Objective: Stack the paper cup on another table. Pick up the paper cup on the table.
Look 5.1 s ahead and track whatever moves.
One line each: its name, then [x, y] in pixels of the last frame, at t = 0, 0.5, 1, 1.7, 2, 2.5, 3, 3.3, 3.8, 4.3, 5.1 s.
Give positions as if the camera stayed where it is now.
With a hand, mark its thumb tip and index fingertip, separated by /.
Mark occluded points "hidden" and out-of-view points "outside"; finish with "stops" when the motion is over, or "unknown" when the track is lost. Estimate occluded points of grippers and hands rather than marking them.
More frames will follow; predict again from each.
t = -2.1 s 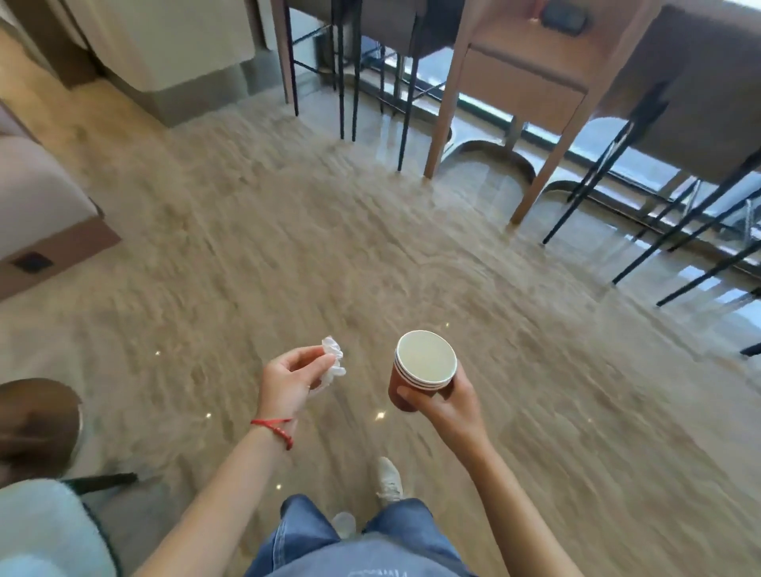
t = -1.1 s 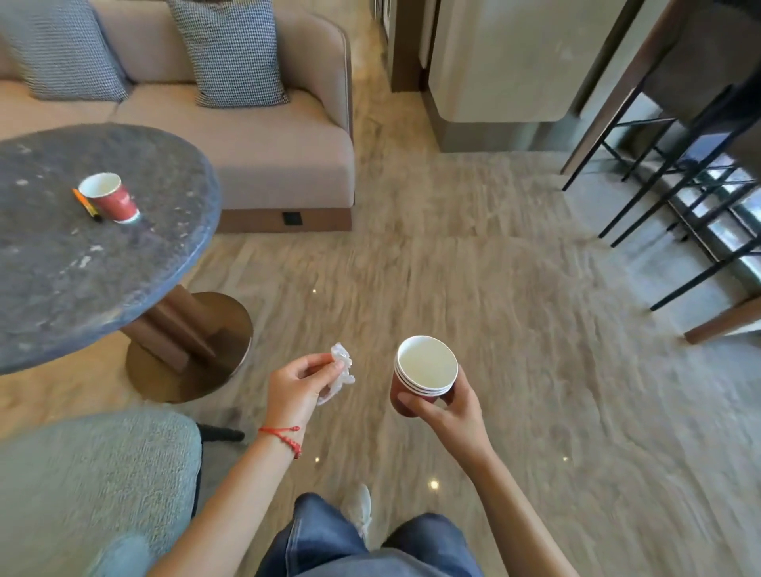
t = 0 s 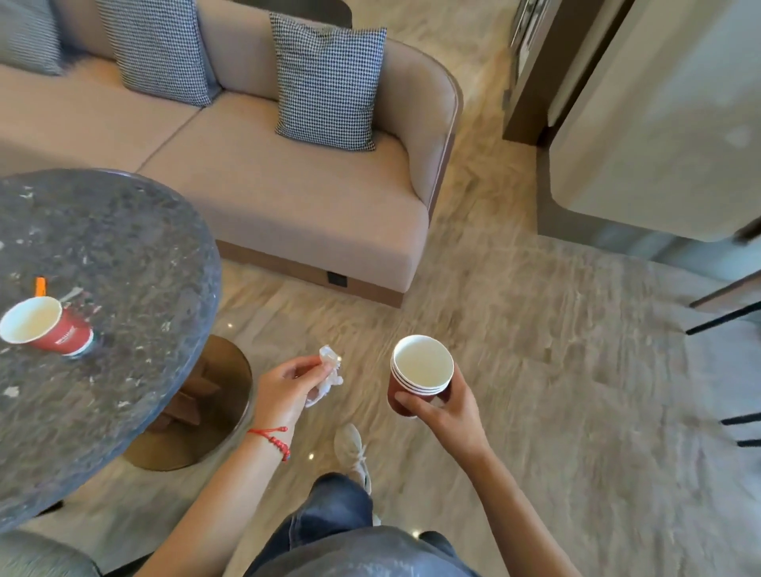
crumpled white tissue: [328, 370] [296, 287] [207, 308] [19, 371] [6, 378] outside outside outside [52, 486] outside outside
stack of red paper cups: [420, 372] [359, 257] [261, 240] [53, 280] outside [13, 316] [21, 325] [6, 331] [14, 397] outside outside
red paper cup: [48, 327] [48, 327] [48, 327] [48, 327] [48, 327] [48, 327] [43, 335] [37, 345] [61, 393] outside outside
left hand: [332, 358]/[331, 365] [297, 281]/[295, 279] [204, 308]/[196, 303] [15, 370]/[1, 368] [2, 377]/outside outside outside outside [61, 481]/[53, 488] outside outside
right hand: [398, 398]/[420, 360] [345, 279]/[359, 246] [267, 266]/[250, 231] [63, 314]/[39, 272] outside [28, 346]/outside [39, 355]/[2, 318] [27, 353]/outside [54, 395]/[10, 408] outside outside

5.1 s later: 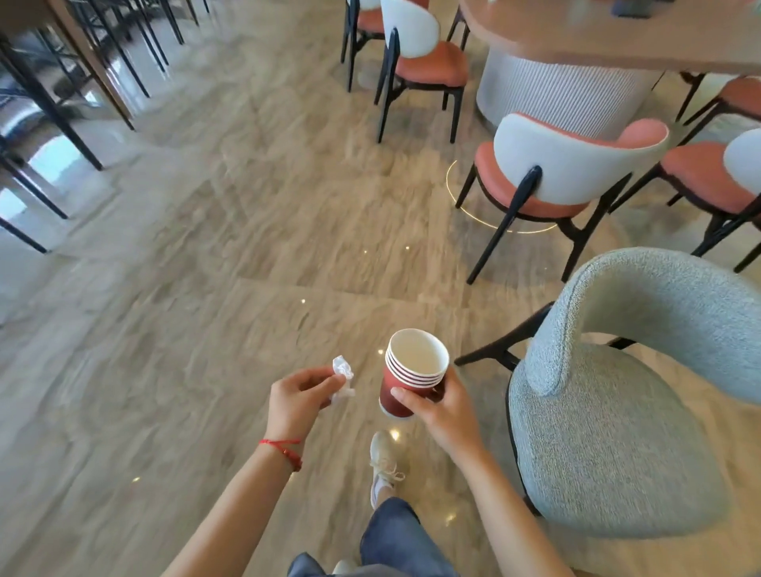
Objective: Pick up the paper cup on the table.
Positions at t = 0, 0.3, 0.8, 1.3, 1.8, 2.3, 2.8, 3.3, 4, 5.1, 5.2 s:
crumpled white tissue: [342, 374] [361, 270] [347, 167] [299, 104] [233, 88] [194, 103] [68, 138] outside outside hidden hidden
stack of red paper cups: [415, 365] [422, 263] [390, 161] [337, 91] [258, 73] [210, 79] [89, 115] outside outside hidden hidden
red paper cup: [402, 393] [413, 283] [383, 172] [333, 100] [265, 84] [223, 89] [108, 127] outside outside hidden hidden
left hand: [342, 377]/[342, 374] [361, 272]/[360, 268] [347, 169]/[346, 166] [299, 106]/[298, 103] [234, 89]/[232, 83] [195, 103]/[191, 100] [68, 138]/[63, 137] outside outside unknown
right hand: [393, 395]/[410, 360] [404, 285]/[419, 263] [378, 174]/[388, 163] [329, 102]/[335, 94] [263, 90]/[255, 76] [222, 88]/[205, 86] [109, 133]/[86, 117] outside outside unknown

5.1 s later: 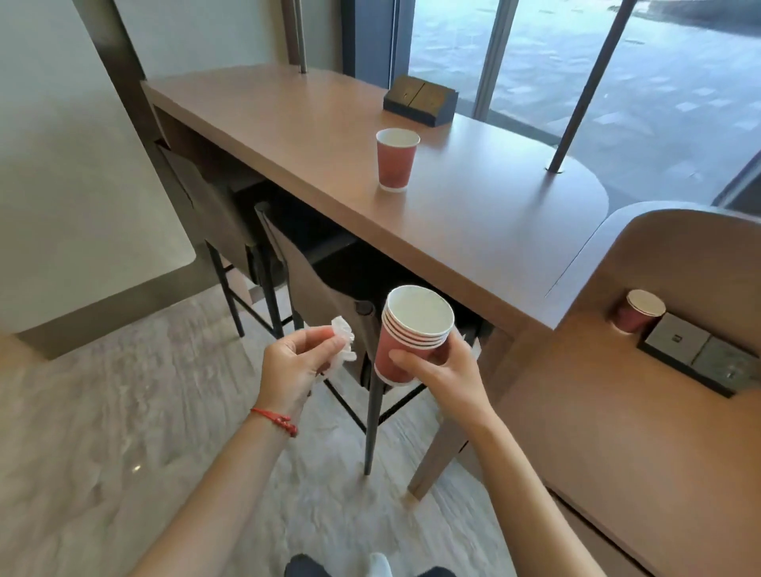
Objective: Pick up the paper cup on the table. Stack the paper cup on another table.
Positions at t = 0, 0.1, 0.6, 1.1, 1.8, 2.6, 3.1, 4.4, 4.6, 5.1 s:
crumpled white tissue: [342, 338] [349, 299] [352, 169] [350, 158] [351, 157] [536, 252] outside hidden hidden hidden
stack of red paper cups: [415, 326] [420, 284] [420, 124] [407, 101] [406, 139] [642, 273] outside hidden hidden hidden
red paper cup: [402, 357] [407, 317] [404, 153] [399, 124] hidden hidden hidden hidden hidden hidden
red paper cup: [396, 159] [396, 159] [396, 159] [396, 159] [397, 171] [589, 306] outside hidden hidden hidden
left hand: [346, 335]/[338, 329] [351, 296]/[344, 289] [355, 167]/[351, 163] [352, 155]/[348, 154] [353, 154]/[351, 154] [534, 251]/[538, 250] outside unknown
right hand: [390, 355]/[411, 312] [396, 311]/[417, 272] [396, 141]/[415, 123] [387, 112]/[408, 100] [382, 151]/[412, 141] [587, 277]/[654, 272] outside unknown

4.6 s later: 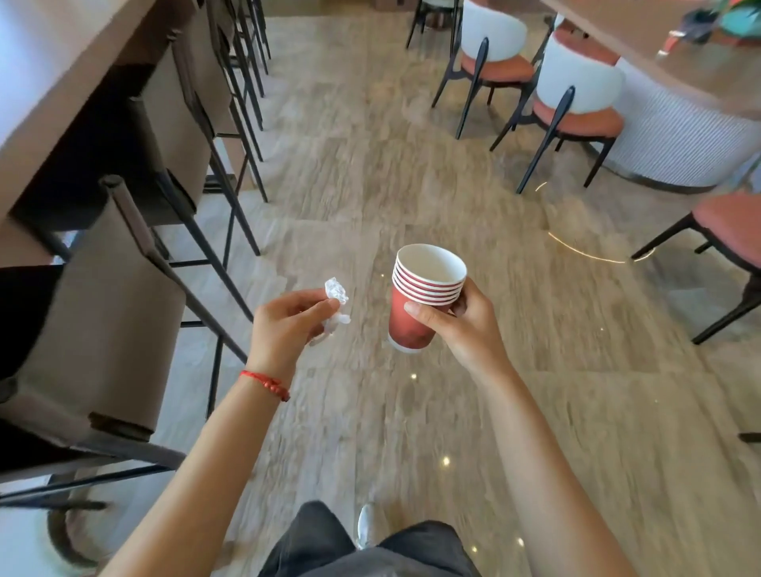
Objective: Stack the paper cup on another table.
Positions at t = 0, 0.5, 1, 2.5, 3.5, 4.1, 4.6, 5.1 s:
crumpled white tissue: [337, 300] [373, 181] [428, 107] [603, 31] [674, 2] outside [680, 6] [664, 19]
stack of red paper cups: [427, 283] [435, 190] [479, 117] [636, 41] [700, 11] [722, 2] outside [695, 8]
red paper cup: [415, 324] [422, 218] [464, 141] [619, 56] [684, 24] [710, 14] [702, 10] [686, 18]
left hand: [335, 301]/[338, 301] [374, 183]/[375, 181] [428, 110]/[429, 106] [603, 32]/[605, 30] [674, 2]/outside outside [679, 8]/[681, 4] [663, 19]/[665, 17]
right hand: [405, 309]/[427, 274] [416, 201]/[436, 186] [461, 128]/[480, 115] [621, 43]/[640, 41] [688, 12]/[704, 11] [710, 8]/[723, 1] [705, 0]/outside [687, 9]/[697, 9]

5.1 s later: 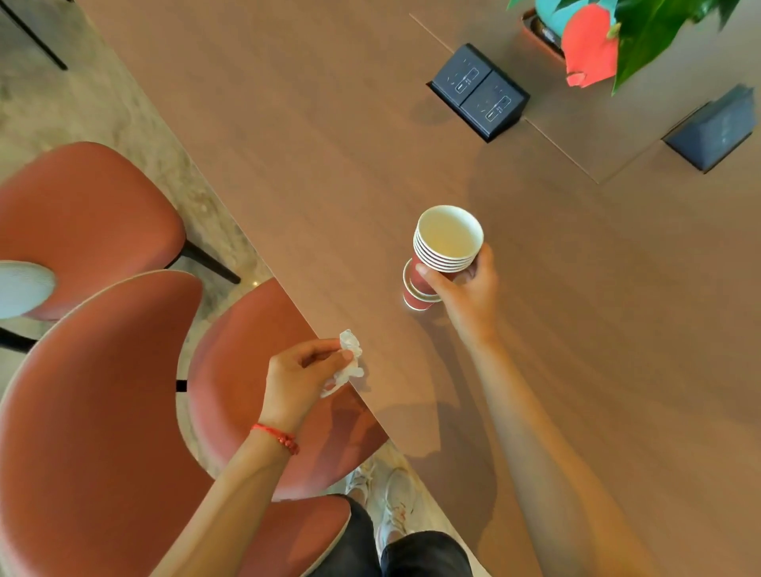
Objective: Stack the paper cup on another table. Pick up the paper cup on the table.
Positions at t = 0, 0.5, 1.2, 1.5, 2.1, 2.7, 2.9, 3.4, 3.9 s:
crumpled white tissue: [350, 355] [352, 361] [326, 387] [288, 479] outside outside hidden hidden hidden
stack of red paper cups: [446, 244] [431, 273] [421, 287] [392, 328] outside outside outside outside outside
red paper cup: [419, 292] [419, 292] [396, 325] [372, 379] outside outside outside outside outside
left hand: [349, 352]/[349, 346] [351, 359]/[349, 352] [325, 383]/[321, 379] [285, 471]/[285, 482] outside unknown
right hand: [418, 268]/[453, 234] [400, 301]/[437, 268] [390, 331]/[412, 293] [368, 393]/[377, 337] outside outside outside outside outside

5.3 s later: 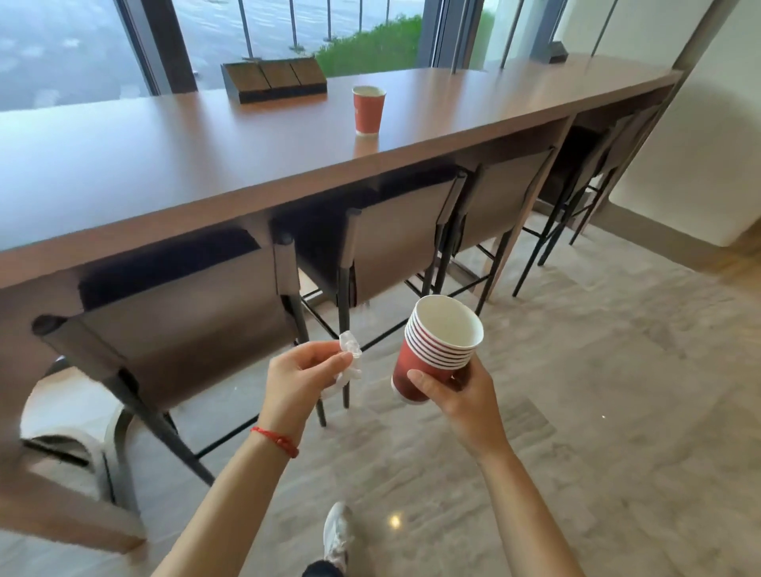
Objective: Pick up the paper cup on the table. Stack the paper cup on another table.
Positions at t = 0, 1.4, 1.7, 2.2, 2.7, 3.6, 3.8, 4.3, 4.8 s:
crumpled white tissue: [350, 353] [350, 115] [350, 115] [348, 116] [356, 117] [542, 180] [608, 204] [691, 223] [752, 199]
stack of red paper cups: [440, 340] [400, 45] [380, 56] [368, 93] [388, 97] [595, 191] [668, 216] [749, 241] outside
red paper cup: [417, 375] [388, 72] [375, 80] hidden hidden hidden hidden hidden hidden
red paper cup: [369, 109] [369, 109] [369, 109] [367, 113] [381, 117] [569, 211] [638, 235] [718, 256] outside
left hand: [351, 351]/[351, 347] [350, 117]/[350, 110] [350, 117]/[349, 111] [349, 118]/[348, 113] [356, 118]/[355, 113] [540, 183]/[543, 178] [607, 206]/[610, 201] [690, 224]/[695, 219] [751, 198]/[753, 198]
right hand: [409, 376]/[428, 343] [383, 69]/[392, 57] [368, 76]/[376, 68] [358, 111]/[370, 98] [373, 116]/[386, 106] [565, 201]/[587, 199] [635, 222]/[656, 226] [716, 243]/[734, 248] outside

